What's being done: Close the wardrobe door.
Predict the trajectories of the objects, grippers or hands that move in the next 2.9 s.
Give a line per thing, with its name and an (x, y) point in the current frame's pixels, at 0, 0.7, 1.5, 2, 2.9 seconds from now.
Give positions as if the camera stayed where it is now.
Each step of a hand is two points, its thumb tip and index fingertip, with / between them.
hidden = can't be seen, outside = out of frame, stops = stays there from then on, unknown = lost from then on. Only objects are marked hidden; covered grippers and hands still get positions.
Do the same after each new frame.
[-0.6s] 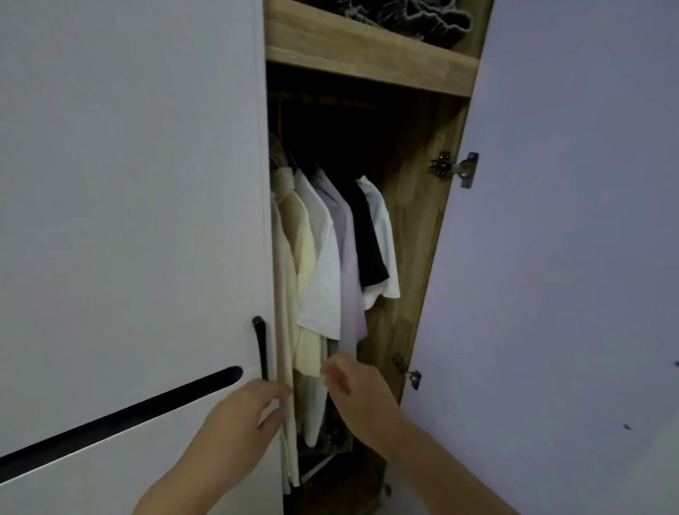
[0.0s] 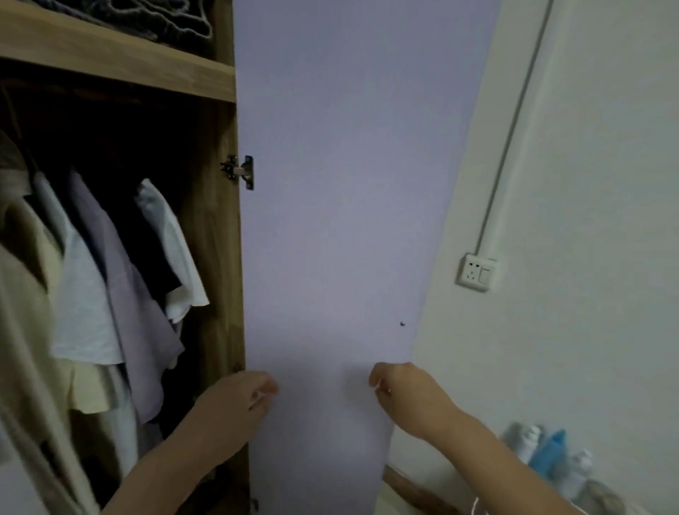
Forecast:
white wardrobe door with lavender inner face: (342, 244) (347, 236) (243, 253) (175, 233) (155, 215)
left hand: (275, 386)/(284, 378) (287, 415)/(296, 415) outside outside outside
right hand: (379, 378)/(368, 373) (399, 327)/(403, 306) (188, 428)/(216, 388) (23, 438)/(67, 389) outside/(12, 329)

